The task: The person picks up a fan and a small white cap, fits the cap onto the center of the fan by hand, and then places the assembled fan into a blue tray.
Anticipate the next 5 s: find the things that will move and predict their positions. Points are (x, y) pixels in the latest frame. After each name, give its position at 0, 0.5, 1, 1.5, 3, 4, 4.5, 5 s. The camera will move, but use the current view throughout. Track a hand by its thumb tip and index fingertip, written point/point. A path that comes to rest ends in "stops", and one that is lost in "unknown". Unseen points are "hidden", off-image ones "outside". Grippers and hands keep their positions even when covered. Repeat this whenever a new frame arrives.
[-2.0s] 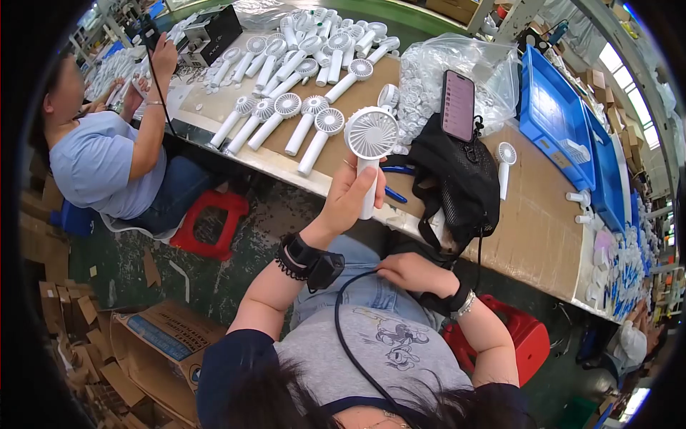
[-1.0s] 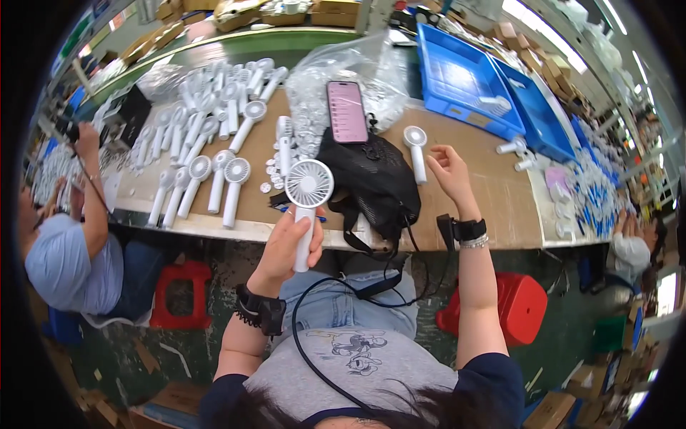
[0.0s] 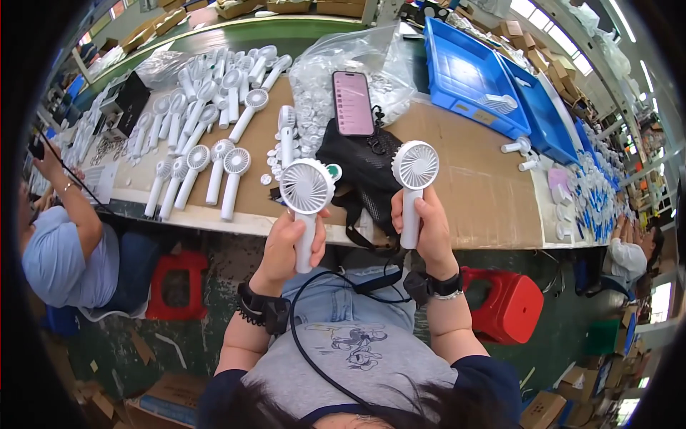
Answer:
white handheld fan: (307, 208) (305, 210) (304, 214) (300, 213) (271, 212) (286, 216) (283, 216) (279, 220)
white handheld fan: (413, 188) (396, 209) (389, 216) (397, 215) (421, 222) (413, 222) (406, 220) (398, 224)
left hand: (298, 217)/(324, 212) (302, 222)/(320, 218) (301, 228)/(319, 221) (297, 225)/(317, 219) (263, 218)/(290, 214) (280, 225)/(304, 221) (280, 227)/(301, 223) (273, 226)/(294, 224)
right hand: (420, 195)/(403, 183) (408, 215)/(391, 196) (395, 223)/(380, 201) (403, 224)/(385, 201) (435, 223)/(402, 197) (426, 227)/(396, 202) (418, 224)/(388, 208) (406, 226)/(378, 215)

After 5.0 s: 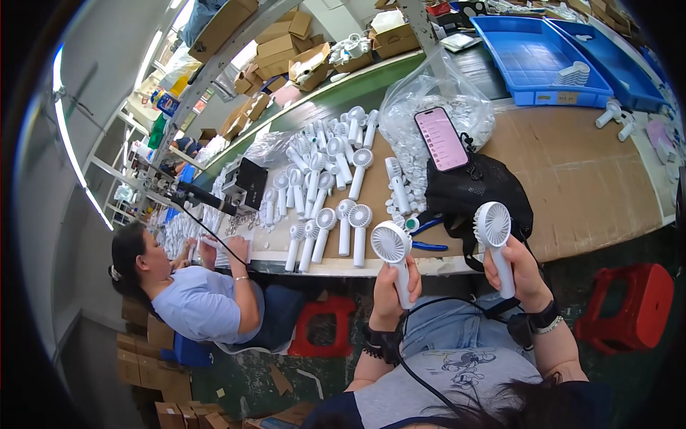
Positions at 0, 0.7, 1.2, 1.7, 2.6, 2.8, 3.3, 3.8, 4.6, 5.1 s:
white handheld fan: (396, 260) (397, 257) (393, 259) (398, 262) (400, 267) (402, 269) (410, 270) (414, 251) (418, 245) (414, 246)
white handheld fan: (496, 245) (489, 245) (485, 248) (485, 249) (483, 251) (483, 252) (470, 245) (457, 239) (442, 236) (428, 239)
left hand: (390, 266)/(410, 261) (398, 267)/(414, 257) (394, 268)/(410, 256) (400, 271)/(415, 259) (404, 279)/(416, 263) (406, 283)/(418, 265) (415, 287)/(422, 262) (427, 265)/(428, 248) (438, 265)/(418, 239) (442, 268)/(406, 239)
right hand: (506, 244)/(483, 239) (496, 252)/(478, 238) (492, 256)/(475, 239) unknown

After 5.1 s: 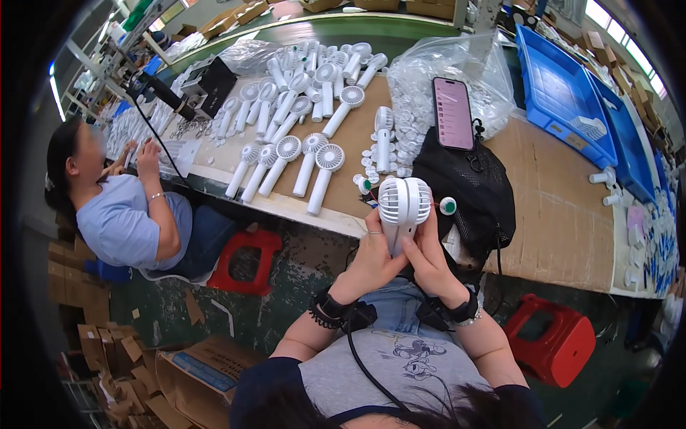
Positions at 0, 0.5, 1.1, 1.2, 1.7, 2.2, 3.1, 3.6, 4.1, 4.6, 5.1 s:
white handheld fan: (391, 214) (233, 152) hidden hidden hidden hidden hidden hidden hidden hidden hidden
white handheld fan: (414, 214) (246, 145) hidden hidden hidden hidden hidden hidden hidden hidden hidden
white handheld fan: (613, 198) (613, 198) (613, 198) (613, 198) (613, 198) (613, 198) (613, 202) (629, 200) (610, 180) (621, 212) (562, 216)
white handheld fan: (603, 177) (603, 177) (603, 177) (603, 177) (603, 177) (603, 177) (603, 177) (603, 177) (598, 176) (612, 188) (528, 177)
left hand: (413, 249)/(385, 205) (266, 164)/(238, 152) (240, 155)/(228, 137) (220, 158)/(210, 144) (229, 143)/(220, 130) (292, 153)/(288, 129) (324, 177)/(327, 159) (324, 184)/(326, 169) (326, 185)/(329, 169) (321, 181)/(326, 163) (491, 222)/(506, 190)
right hand: (406, 238)/(424, 191) (429, 256)/(432, 212) (444, 271)/(441, 241) (443, 275)/(438, 249) (601, 231)/(602, 222) (591, 170)/(601, 180) (607, 201)/(614, 208) (622, 204)/(622, 193) (591, 175)/(599, 186) (605, 204)/(605, 206) (520, 231)/(533, 218)

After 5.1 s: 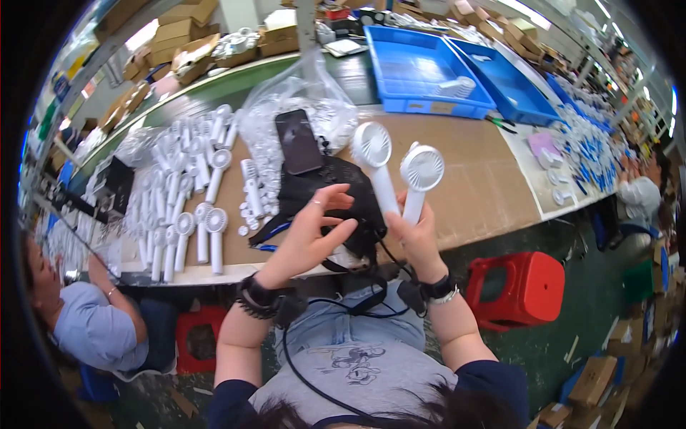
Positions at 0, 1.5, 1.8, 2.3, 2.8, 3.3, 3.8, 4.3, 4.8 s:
white handheld fan: (418, 184) (336, 212) (336, 214) (336, 212) (342, 215) (346, 223) (332, 224) stops
white handheld fan: (378, 166) (277, 221) (278, 223) (275, 221) (282, 222) (294, 225) (278, 226) (277, 231) (279, 233)
left hand: (345, 223)/(347, 189) (274, 233)/(275, 211) (276, 235)/(277, 211) (273, 234)/(274, 210) (279, 234)/(283, 211) (294, 239)/(296, 218) (278, 239)/(275, 212) (278, 242)/(278, 219) (280, 246)/(281, 224)
right hand: (389, 216)/(398, 199) (340, 222)/(326, 216) (342, 221)/(326, 215) (343, 222)/(326, 215) (346, 222)/(331, 220) (351, 229)/(338, 225) (335, 232)/(325, 227) unknown

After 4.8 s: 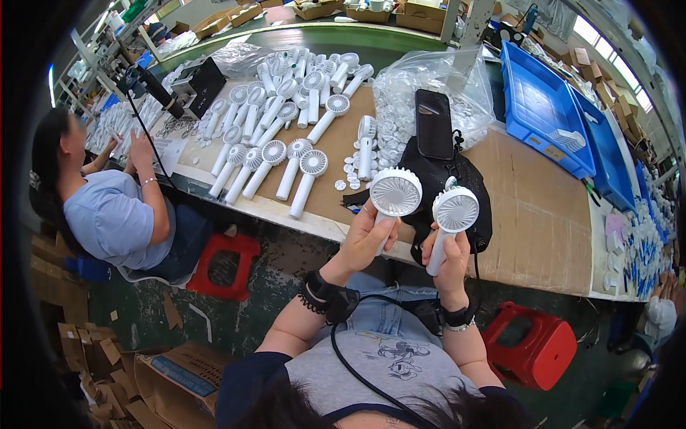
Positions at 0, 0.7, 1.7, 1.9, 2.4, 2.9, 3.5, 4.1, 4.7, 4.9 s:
white handheld fan: (449, 225) (451, 249) (442, 252) (442, 251) (441, 249) (441, 246) (436, 232) (443, 236) (459, 224) (446, 221)
white handheld fan: (390, 207) (383, 226) (372, 225) (374, 224) (378, 224) (382, 223) (383, 217) (375, 211) (352, 204) (350, 203)
left hand: (389, 220)/(397, 198) (379, 242)/(393, 221) (366, 241)/(385, 219) (368, 242)/(386, 218) (374, 241)/(388, 219) (379, 239)/(391, 217) (381, 231)/(389, 209) (374, 223)/(382, 206) (352, 214)/(361, 201) (349, 213)/(359, 200)
right hand: (449, 235)/(435, 224) (438, 261)/(430, 238) (429, 266)/(426, 243) (429, 266)/(427, 242) (430, 265)/(431, 238) (431, 262)/(428, 234) (432, 246)/(428, 223) (442, 247)/(437, 222) (458, 235)/(450, 212) (448, 232)/(440, 209)

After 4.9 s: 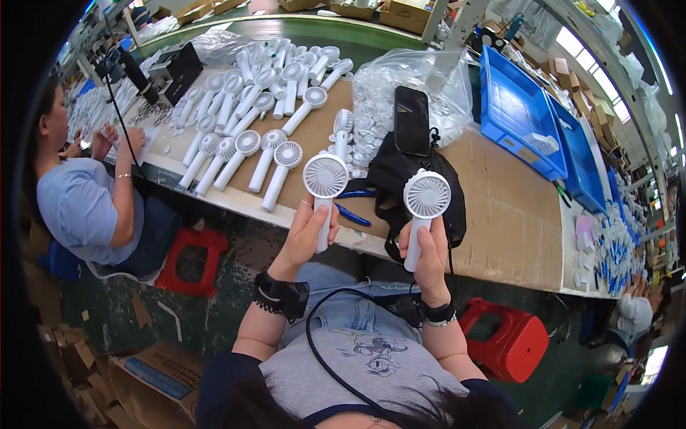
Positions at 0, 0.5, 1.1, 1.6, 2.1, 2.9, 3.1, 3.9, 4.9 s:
white handheld fan: (422, 214) (397, 211) (374, 203) (321, 154) (312, 162) stops
white handheld fan: (324, 195) (324, 197) (283, 199) (265, 203) (277, 201) (335, 231) (340, 236) (348, 236) (340, 227)
left hand: (323, 206)/(332, 193) (322, 212)/(326, 188) (293, 206)/(298, 195) (266, 200)/(285, 198) (264, 201)/(298, 203) (328, 232)/(343, 203) (333, 243)/(351, 207) (353, 256)/(357, 214) (349, 246)/(347, 203)
right hand: (424, 225)/(415, 203) (399, 221)/(393, 203) (370, 228)/(382, 189) (327, 181)/(322, 147) (326, 184)/(324, 159) (363, 252)/(369, 240) (368, 264)/(376, 255) (366, 277)/(373, 271) (372, 257)/(379, 238)

